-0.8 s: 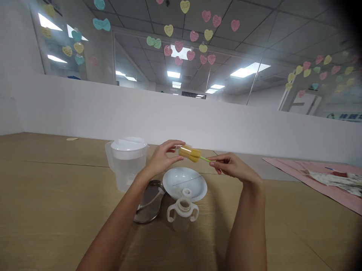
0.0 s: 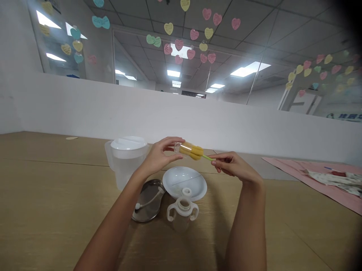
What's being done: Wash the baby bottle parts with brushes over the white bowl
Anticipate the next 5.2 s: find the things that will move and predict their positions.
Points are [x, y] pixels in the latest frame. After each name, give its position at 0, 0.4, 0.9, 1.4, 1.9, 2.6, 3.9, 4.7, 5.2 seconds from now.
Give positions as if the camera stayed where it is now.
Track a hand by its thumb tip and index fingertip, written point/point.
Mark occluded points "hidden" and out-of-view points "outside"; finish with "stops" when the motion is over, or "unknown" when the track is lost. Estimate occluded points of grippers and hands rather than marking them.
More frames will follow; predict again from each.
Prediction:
yellow sponge brush with green handle: [201, 155] [202, 157] [200, 153] [195, 154] [198, 158] [190, 150] [190, 155] [198, 155] [198, 156]
clear bottle cap: [182, 148] [183, 149] [178, 148] [182, 150] [187, 154] [178, 145] [177, 146] [155, 153] hidden
left hand: [184, 156]/[186, 142] [184, 156]/[185, 141] [182, 157]/[181, 141] [184, 159]/[184, 137] [187, 161]/[189, 142] [179, 155]/[178, 134] [179, 155]/[180, 135] [154, 155]/[160, 146] [156, 188]/[158, 182]
right hand: [211, 162]/[205, 158] [212, 164]/[205, 160] [209, 160]/[202, 154] [203, 160]/[198, 156] [207, 164]/[200, 160] [197, 158]/[191, 153] [196, 158]/[186, 158] [203, 159]/[202, 164] [204, 159]/[203, 163]

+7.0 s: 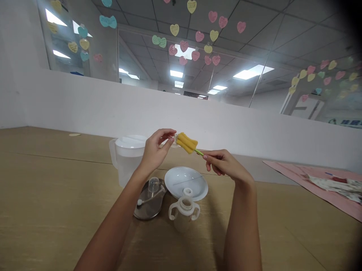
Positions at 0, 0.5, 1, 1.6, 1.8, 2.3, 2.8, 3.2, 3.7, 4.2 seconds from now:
right hand: [204, 156]/[197, 154] [205, 157]/[198, 158] [205, 158]/[199, 161] [205, 160]/[198, 160] [206, 158]/[199, 162] [205, 157]/[203, 166] [205, 156]/[202, 163] [204, 156]/[204, 167] [204, 157]/[205, 169] [205, 156]/[201, 162]

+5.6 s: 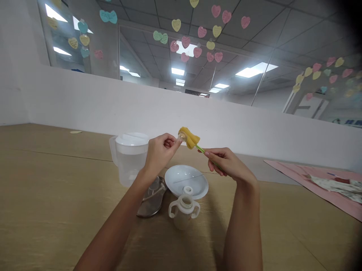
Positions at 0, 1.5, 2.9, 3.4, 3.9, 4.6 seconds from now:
yellow sponge brush with green handle: [197, 145] [192, 148] [206, 143] [206, 144] [199, 154] [204, 159]
clear silicone nipple: [181, 137] [177, 141] hidden [158, 195] stops
white screw ring: [188, 190] [188, 190] [188, 189] [184, 147] [183, 144] [189, 152]
left hand: [183, 141]/[177, 144] [175, 136]/[174, 155] [188, 189]/[188, 191] [182, 151]/[181, 147] [183, 150]/[188, 136] [189, 159]/[194, 141]
right hand: [206, 152]/[203, 163] [203, 156]/[201, 167] [214, 152]/[209, 149] [213, 153]/[208, 152] [209, 160]/[201, 158] [212, 168]/[206, 163]

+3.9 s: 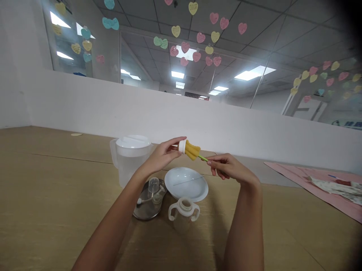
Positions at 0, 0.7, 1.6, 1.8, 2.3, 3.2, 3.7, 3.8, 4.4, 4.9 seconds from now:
yellow sponge brush with green handle: [199, 156] [203, 161] [207, 159] [206, 157] [208, 156] [207, 161] [208, 164] [209, 162] [214, 147] [200, 153]
white screw ring: [182, 146] [188, 154] [183, 151] [183, 150] [185, 150] [189, 152] [193, 159] [194, 158] [179, 147] [174, 149]
left hand: [182, 152]/[188, 138] [188, 161]/[193, 144] [183, 159]/[189, 142] [183, 159]/[188, 141] [185, 159]/[190, 141] [188, 160]/[195, 144] [190, 168]/[199, 149] [191, 167]/[198, 148] [180, 154]/[183, 139] [178, 155]/[182, 135]
right hand: [208, 162]/[201, 160] [211, 170]/[206, 165] [215, 166]/[210, 161] [214, 164]/[210, 160] [215, 163]/[210, 159] [216, 167]/[210, 162] [215, 171]/[209, 165] [216, 170]/[210, 164] [220, 159]/[214, 155] [208, 160]/[204, 156]

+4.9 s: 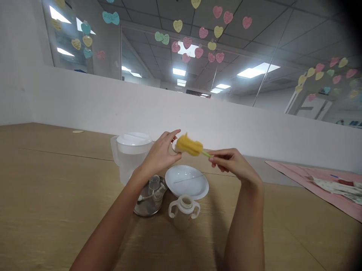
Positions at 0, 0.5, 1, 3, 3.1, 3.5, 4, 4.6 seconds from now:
yellow sponge brush with green handle: [201, 151] [207, 143] [209, 164] [205, 164] [206, 161] [217, 146] [203, 161] [204, 171]
white screw ring: [175, 147] [196, 162] [186, 181] [157, 192] [157, 192] [157, 193] [157, 195] hidden
left hand: [179, 153]/[183, 132] [177, 164]/[178, 158] [186, 188]/[188, 182] [162, 194]/[160, 189] [162, 194]/[160, 189] [159, 195]/[162, 189] [158, 189]/[157, 190] [173, 204]/[173, 192]
right hand: [209, 158]/[205, 154] [216, 152]/[213, 150] [208, 170]/[208, 171] [205, 170]/[208, 171] unknown

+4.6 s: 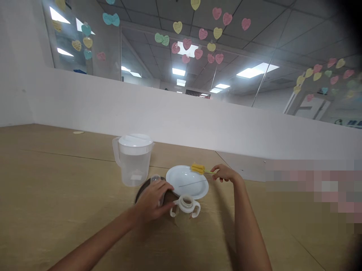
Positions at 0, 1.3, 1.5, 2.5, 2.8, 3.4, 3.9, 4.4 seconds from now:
yellow sponge brush with green handle: [204, 171] [202, 162] [201, 162] [192, 162] [189, 158] [191, 155] [196, 151] [195, 149]
clear baby bottle with white handles: [185, 210] [174, 156] [176, 157] [180, 160] [173, 157] [173, 155] stops
left hand: [174, 203]/[174, 192] [180, 161]/[185, 150] [180, 161]/[187, 151] [184, 165]/[192, 153] [180, 162]/[185, 149] [182, 162]/[187, 148] [183, 160]/[184, 143] [185, 160]/[185, 143]
right hand: [215, 178]/[211, 172] [214, 167]/[212, 169] [214, 167]/[211, 167] [196, 165]/[195, 169] [202, 166]/[199, 164] [208, 156]/[207, 156] [216, 149]/[217, 149] [216, 146]/[217, 142]

